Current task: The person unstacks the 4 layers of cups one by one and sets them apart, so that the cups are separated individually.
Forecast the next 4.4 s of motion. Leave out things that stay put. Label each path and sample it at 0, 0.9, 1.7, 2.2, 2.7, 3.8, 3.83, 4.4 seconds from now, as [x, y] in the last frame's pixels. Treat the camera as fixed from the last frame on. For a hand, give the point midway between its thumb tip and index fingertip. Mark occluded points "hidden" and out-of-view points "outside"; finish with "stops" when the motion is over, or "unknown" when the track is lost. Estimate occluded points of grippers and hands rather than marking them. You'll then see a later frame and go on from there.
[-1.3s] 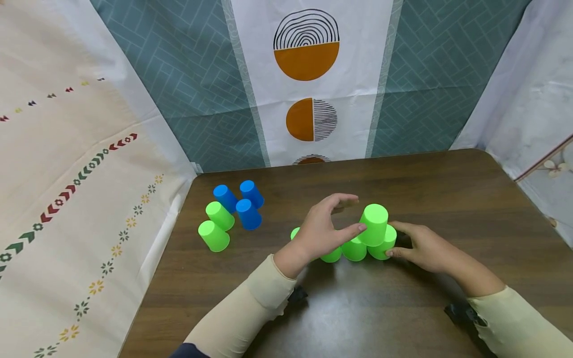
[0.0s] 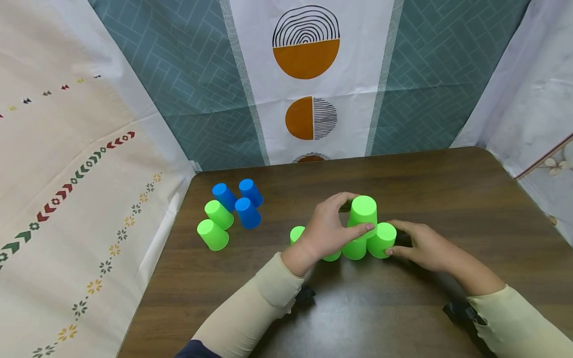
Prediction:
green plastic cup: [363, 216] [322, 201] [274, 206] [251, 215] [245, 223] [241, 231] stops
left hand: [366, 214] [322, 197] [273, 202] [250, 210] [242, 219] [237, 227] stops

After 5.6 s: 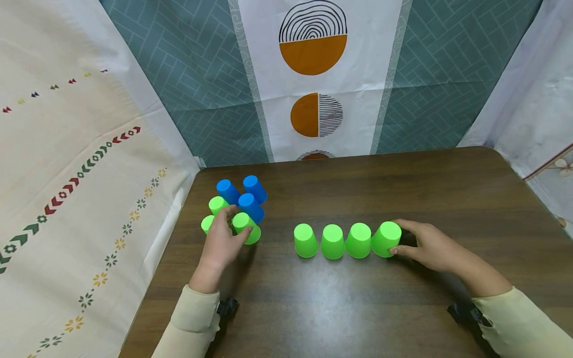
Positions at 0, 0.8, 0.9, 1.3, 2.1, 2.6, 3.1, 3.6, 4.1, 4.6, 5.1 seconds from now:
green plastic cup: [305, 241] [305, 241] [305, 241] [306, 240] [302, 237] [283, 234] [249, 238] [221, 250] [209, 254] stops
left hand: [239, 217] [275, 210] [284, 214] [305, 230] [299, 234] [279, 230] [244, 234] [216, 245] [205, 249] stops

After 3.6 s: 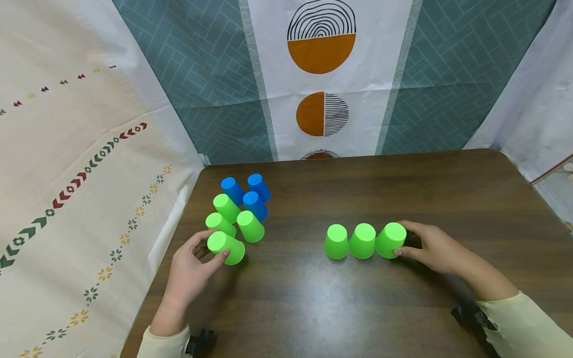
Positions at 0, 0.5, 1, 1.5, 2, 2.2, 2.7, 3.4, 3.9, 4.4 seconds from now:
green plastic cup: [226, 248] [214, 251] stops
left hand: [221, 242] [210, 246] [207, 246] [206, 246] [206, 245] [206, 242] [235, 224] [315, 230] [334, 238] [333, 238]

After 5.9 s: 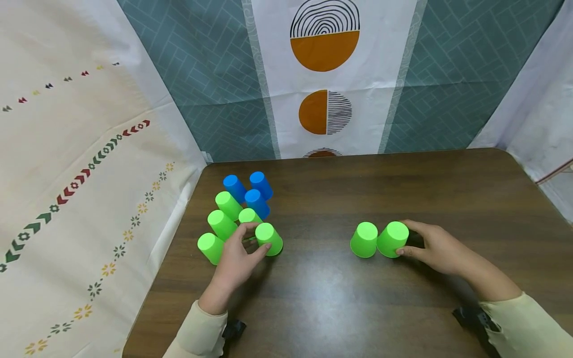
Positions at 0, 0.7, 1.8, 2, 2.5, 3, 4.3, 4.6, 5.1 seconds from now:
green plastic cup: [269, 239] [252, 244] [250, 246] stops
green plastic cup: [364, 240] [364, 240] [364, 240] [364, 240] [364, 240] [364, 240] [365, 239] [359, 236] [329, 230]
left hand: [263, 237] [245, 241] [241, 243] [241, 242] [253, 226] [305, 225] [367, 238] [360, 234] [329, 228]

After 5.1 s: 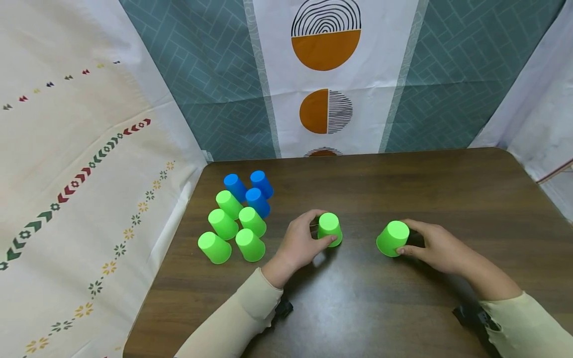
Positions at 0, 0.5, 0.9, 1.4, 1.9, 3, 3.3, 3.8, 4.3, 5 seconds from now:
green plastic cup: [329, 230] [304, 233] [292, 238] stops
green plastic cup: [393, 239] [393, 239] [393, 239] [393, 239] [393, 238] [331, 230] [322, 231] [312, 232] stops
left hand: [330, 227] [303, 231] [290, 235] stops
right hand: [393, 239] [392, 240] [393, 240] [392, 239] [393, 239] [330, 234] [321, 235] [311, 236] stops

